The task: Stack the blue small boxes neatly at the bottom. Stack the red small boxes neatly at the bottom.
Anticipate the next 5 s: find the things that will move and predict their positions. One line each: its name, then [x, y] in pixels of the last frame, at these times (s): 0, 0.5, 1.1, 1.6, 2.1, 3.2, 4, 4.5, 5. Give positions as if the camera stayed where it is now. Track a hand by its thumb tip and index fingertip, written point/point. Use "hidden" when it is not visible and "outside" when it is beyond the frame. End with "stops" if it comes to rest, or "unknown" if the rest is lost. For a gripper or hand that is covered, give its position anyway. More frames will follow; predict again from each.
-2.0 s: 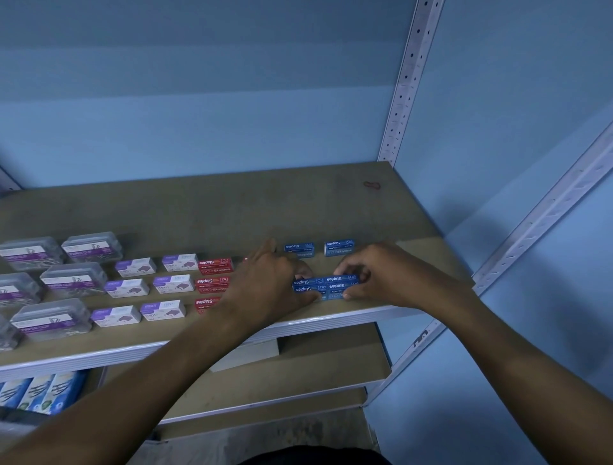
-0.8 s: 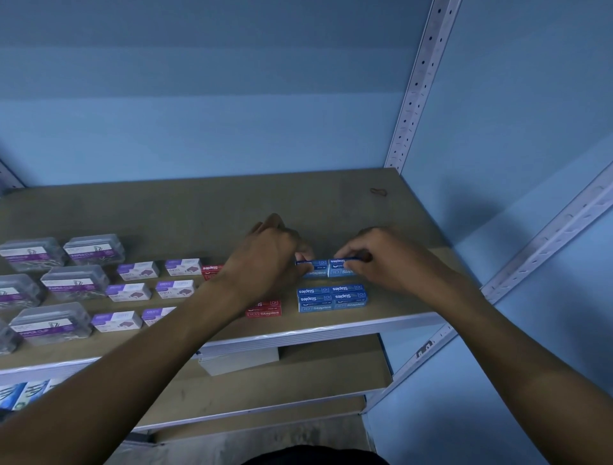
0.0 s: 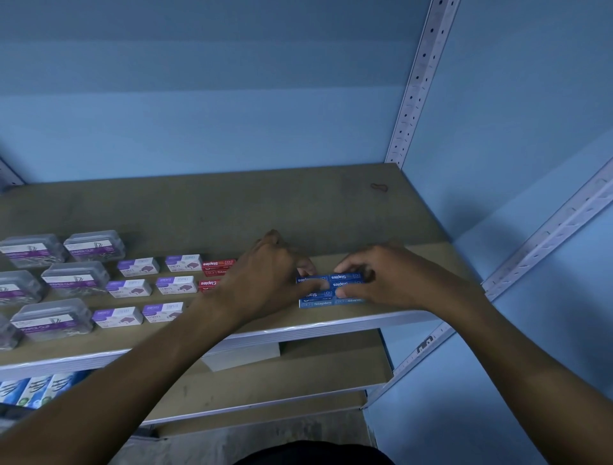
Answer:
small red staple box: [218, 267] [218, 267] [218, 267] [218, 267] [218, 267] [217, 268] [226, 279] [226, 288] [226, 288]
small red staple box: hidden hidden [251, 266] [251, 266] [251, 266] [254, 266] [247, 279] [249, 285] [235, 287]
small red staple box: [209, 285] [213, 286] [219, 288] [222, 295] [224, 297] [232, 297] stops
small red staple box: hidden hidden [255, 283] [260, 291] [265, 294] stops
small red staple box: [211, 309] [211, 309] [211, 309] [211, 309] [222, 309] [230, 308] stops
left hand: [325, 282]/[318, 269] [302, 281]/[296, 256] [224, 282]/[228, 269] [221, 287]/[230, 279] [229, 308]/[232, 283] [220, 267]/[225, 254] [229, 275]/[233, 260] [234, 294]/[237, 279] [211, 288]/[214, 265]
right hand: [336, 293]/[333, 273] [332, 290]/[327, 251] [262, 282]/[254, 272] [263, 288]/[254, 280] [261, 308]/[254, 288] [259, 268]/[252, 258] [259, 276]/[250, 272] [244, 297]/[247, 280] [233, 296]/[234, 263]

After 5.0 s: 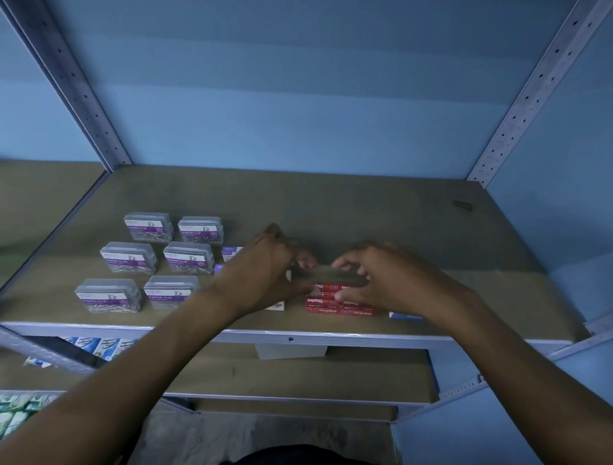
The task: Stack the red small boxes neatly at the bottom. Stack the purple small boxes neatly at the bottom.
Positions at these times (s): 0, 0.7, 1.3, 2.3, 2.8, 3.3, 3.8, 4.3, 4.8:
small purple and white box: [232, 253] [232, 253] [232, 253] [232, 253] [236, 255] [237, 253] [243, 282] [238, 285] [237, 284]
small purple and white box: hidden [262, 255] [262, 255] [262, 255] [271, 256] [269, 256] [262, 283] [268, 286] [263, 285]
small purple and white box: [219, 269] [232, 271] [230, 289] [236, 291] stops
small purple and white box: hidden [273, 277] [266, 291] [273, 293] stops
small purple and white box: [215, 297] [215, 297] [215, 297] [234, 303] stops
left hand: [315, 286]/[316, 264] [236, 267]/[243, 254] [231, 277]/[245, 274] [244, 299]/[249, 279] [234, 252]/[242, 236] [231, 245]/[240, 238] [239, 274]/[246, 269] [244, 299]/[251, 276] [199, 267]/[206, 244]
right hand: [334, 296]/[331, 264] [273, 273]/[267, 268] [276, 280]/[262, 284] [267, 300]/[258, 285] [278, 255]/[271, 236] [284, 251]/[269, 249] [281, 281]/[263, 279] [266, 307]/[259, 286] [237, 278]/[240, 251]

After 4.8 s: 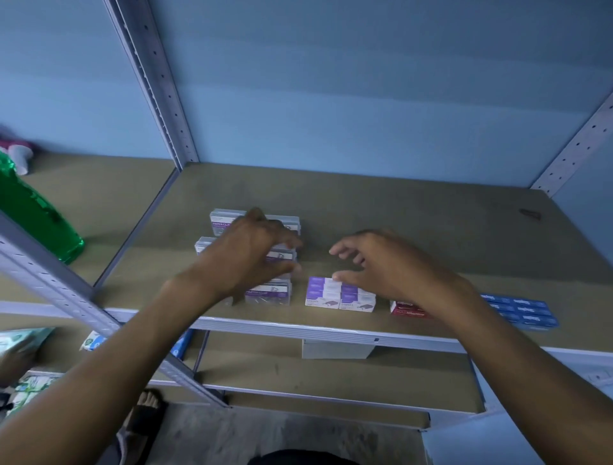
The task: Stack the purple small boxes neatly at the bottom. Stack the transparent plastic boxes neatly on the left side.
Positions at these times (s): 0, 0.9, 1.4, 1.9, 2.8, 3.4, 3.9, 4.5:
clear plastic box with purple label: [227, 221] [227, 221] [227, 221] [227, 221] [227, 221] [233, 226] [225, 247] [222, 256]
clear plastic box with purple label: [284, 224] [284, 224] [284, 224] [284, 224] [284, 224] [278, 230] [269, 252] [263, 258]
clear plastic box with purple label: [205, 246] [228, 255] [226, 268] stops
clear plastic box with purple label: [281, 254] [257, 253] [257, 267] [261, 267] [273, 272] stops
clear plastic box with purple label: [203, 286] [203, 286] [203, 286] [211, 286] [225, 289] stops
left hand: [296, 265]/[300, 243] [224, 252]/[236, 238] [223, 265]/[241, 251] [216, 296]/[240, 251] [223, 282]/[238, 235] [224, 223]/[240, 213] [219, 244]/[234, 233] [216, 295]/[234, 245]
right hand: [330, 277]/[328, 251] [271, 253]/[264, 236] [270, 265]/[257, 250] [258, 296]/[249, 248] [243, 277]/[252, 233] [283, 229]/[269, 216] [270, 251]/[257, 234] [250, 305]/[249, 241]

